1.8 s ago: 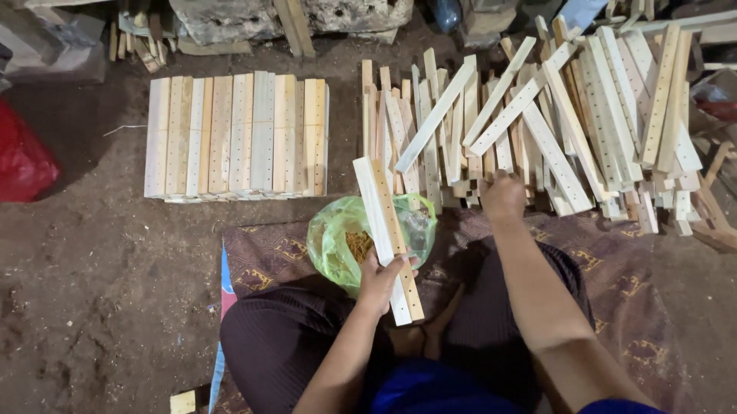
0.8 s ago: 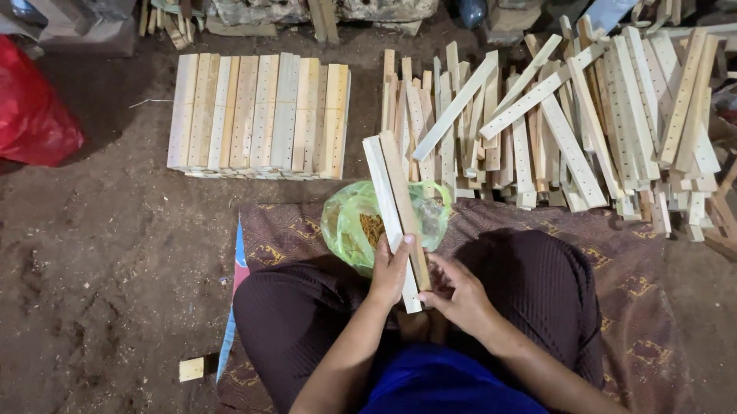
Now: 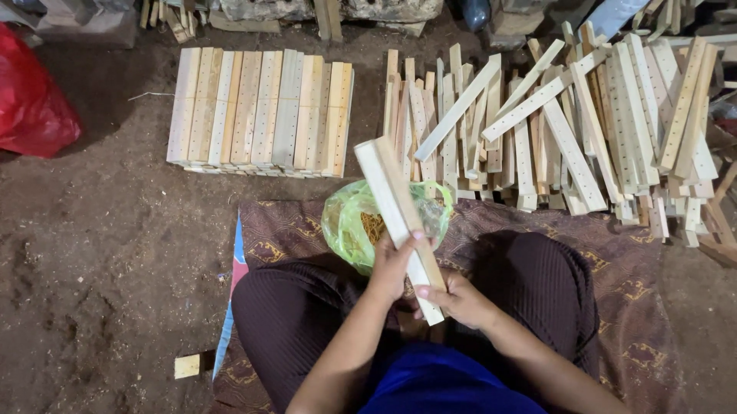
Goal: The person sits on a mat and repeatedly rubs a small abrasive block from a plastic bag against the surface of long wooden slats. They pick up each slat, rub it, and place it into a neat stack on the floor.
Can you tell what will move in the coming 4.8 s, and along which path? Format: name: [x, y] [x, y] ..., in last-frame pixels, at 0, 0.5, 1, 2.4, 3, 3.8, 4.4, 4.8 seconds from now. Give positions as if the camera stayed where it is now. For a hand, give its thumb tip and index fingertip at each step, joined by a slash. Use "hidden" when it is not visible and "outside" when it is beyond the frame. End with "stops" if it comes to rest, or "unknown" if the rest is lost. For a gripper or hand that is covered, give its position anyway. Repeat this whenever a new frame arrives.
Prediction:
bundle of white and tan drilled wooden slats: [402, 230] [386, 227] [368, 228] [392, 230] [388, 237] [364, 233] [357, 230] [355, 228]
left hand: [421, 229]/[412, 226] [393, 214]/[387, 212] [378, 214]/[371, 213] [395, 223]/[373, 220] [393, 225]/[396, 216] [364, 217]/[366, 213] [364, 213]/[362, 211] [363, 213]/[358, 213]
right hand: [416, 288]/[422, 292] [488, 243]/[440, 249] [404, 286]/[406, 280] [410, 294]/[403, 266] [408, 274]/[397, 279] [409, 328]/[404, 261] [408, 297]/[405, 266] [406, 288]/[410, 278]

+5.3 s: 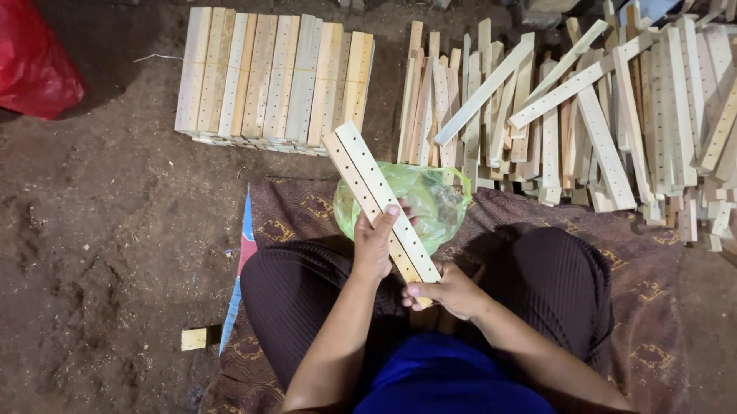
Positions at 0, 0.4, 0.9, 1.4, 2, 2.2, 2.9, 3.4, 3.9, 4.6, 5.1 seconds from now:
bundle of white and tan drilled wooden slats: [383, 214] [381, 219] [358, 224] [351, 214] [376, 227] [385, 232] [403, 269] [356, 216] [369, 231] [400, 225] [402, 239]
left hand: [396, 205]/[392, 201] [392, 209]/[386, 205] [365, 208]/[366, 205] [350, 197]/[355, 196] [383, 214]/[386, 208] [393, 223]/[398, 213] [412, 287]/[411, 286] [373, 220]/[377, 206] [378, 230]/[378, 223] [405, 246]/[403, 249] [420, 251]/[419, 244]
right hand: [407, 288]/[409, 282] [407, 279]/[403, 281] [398, 244]/[400, 248] [399, 211]/[396, 208] [415, 201]/[411, 209] [432, 194]/[425, 188] [424, 218]/[406, 190] [417, 216]/[416, 206] [413, 213]/[423, 231] [409, 156]/[425, 109] [398, 150]/[389, 124]

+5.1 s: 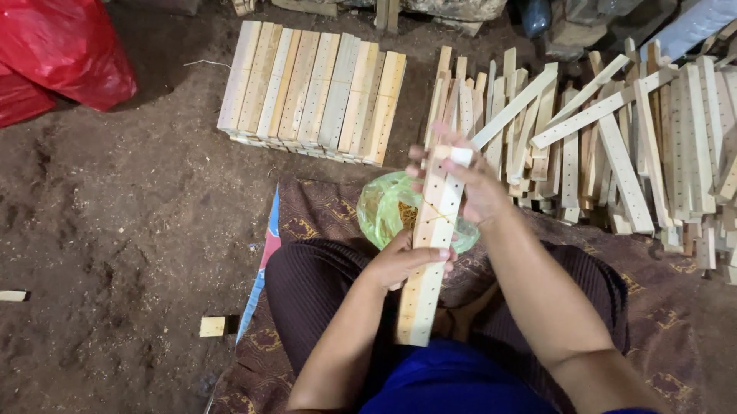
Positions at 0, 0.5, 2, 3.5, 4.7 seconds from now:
bundle of white and tan drilled wooden slats: [433, 241] [457, 217] [451, 224] [381, 103] [376, 101]
bundle of pale drilled wooden slats: [510, 113] [510, 113] [510, 113] [510, 113] [487, 120]
left hand: [450, 255]/[448, 249] [436, 268]/[431, 275] [444, 269]/[438, 276] [373, 152]/[363, 164] [402, 177]/[396, 164]
right hand: [438, 158]/[430, 136] [465, 181]/[449, 183] [459, 197]/[437, 203] [380, 103]/[400, 96] [488, 163]/[492, 160]

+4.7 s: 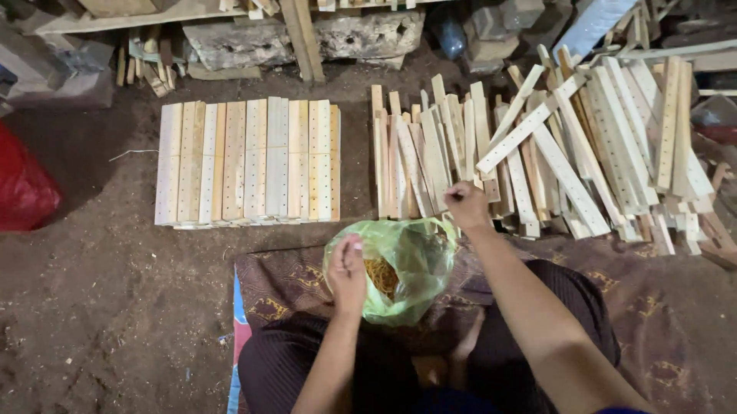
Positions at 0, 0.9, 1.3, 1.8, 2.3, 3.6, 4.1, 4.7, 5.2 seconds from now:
bundle of pale drilled wooden slats: [435, 161] [458, 244] [463, 262] [450, 253] [427, 262] [420, 269] [427, 273] [400, 269] [410, 261]
white wooden slat with holes: [525, 128] [525, 128] [525, 128] [525, 128] [525, 128] [525, 128] [525, 128] [544, 116] [544, 125]
left hand: [365, 246]/[356, 233] [460, 251]/[474, 256] [456, 268]/[467, 271] [465, 286]/[470, 280] [451, 275]/[450, 271] [452, 283]/[435, 268] [457, 280]/[451, 290] [421, 276]/[419, 279] [434, 266]/[428, 272]
right hand: [447, 202]/[449, 198] [544, 246]/[555, 234] [484, 338]/[494, 316] [475, 355]/[483, 329] [471, 370]/[470, 320] [460, 353]/[457, 322] [455, 328]/[446, 344] [491, 154]/[485, 141] [494, 169]/[506, 157]

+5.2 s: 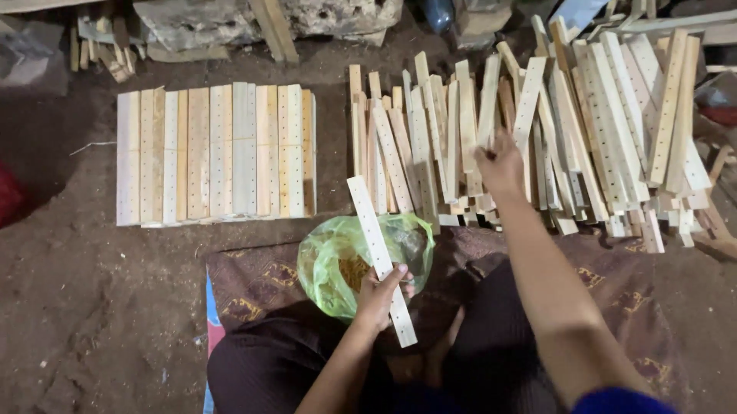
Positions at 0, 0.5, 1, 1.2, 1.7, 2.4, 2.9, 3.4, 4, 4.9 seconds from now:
bundle of pale drilled wooden slats: [382, 261] [411, 239] [404, 251] [406, 252] [409, 261] [411, 265] [406, 268] [405, 266] [394, 268] [410, 270]
white wooden slat with holes: [525, 115] [530, 136] [530, 136] [530, 136] [530, 136] [530, 136] hidden hidden hidden hidden
plain pale wooden slat: hidden hidden hidden hidden hidden [548, 148] [480, 143] [451, 137] stops
left hand: [407, 266]/[402, 271] [439, 245]/[431, 242] [429, 263]/[419, 259] [430, 265]/[419, 261] [430, 278]/[421, 272] [434, 281]/[424, 275] [427, 280]/[417, 274] [424, 273]/[415, 270] [415, 279]/[414, 272] [430, 283]/[421, 279]
right hand: [473, 161]/[487, 148] [440, 279]/[446, 258] [575, 199]/[593, 188] [588, 206]/[590, 203] [580, 209]/[586, 212] [552, 213]/[560, 205] [511, 205]/[513, 197] [524, 173]/[542, 159] [545, 147]/[555, 128] [549, 170]/[555, 161]

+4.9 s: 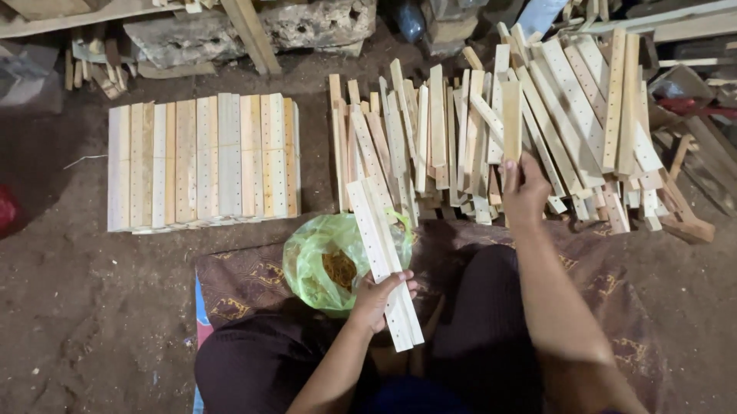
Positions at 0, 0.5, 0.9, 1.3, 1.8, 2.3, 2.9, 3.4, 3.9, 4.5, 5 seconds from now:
bundle of pale drilled wooden slats: [386, 265] [387, 261] [383, 267] [338, 252] [334, 259] [329, 267] [306, 283] [282, 284] [306, 279] [332, 297] [354, 318]
left hand: [406, 275]/[398, 273] [395, 266]/[394, 269] [402, 280]/[396, 276] [364, 267]/[357, 260] [357, 270]/[349, 263] [354, 273]/[347, 266] [315, 273]/[312, 268] [288, 271]/[284, 268] [313, 267]/[313, 263] [346, 293]/[346, 286] [361, 338]/[359, 324]
right hand: [507, 161]/[513, 153] [391, 247]/[397, 232] [395, 258]/[388, 239] [396, 297]/[389, 300] [387, 312]/[379, 310] [368, 327]/[369, 323] [367, 289]/[350, 308] [356, 261]/[348, 270] [363, 262]/[364, 256] [371, 252]/[366, 254] [369, 270]/[363, 214]

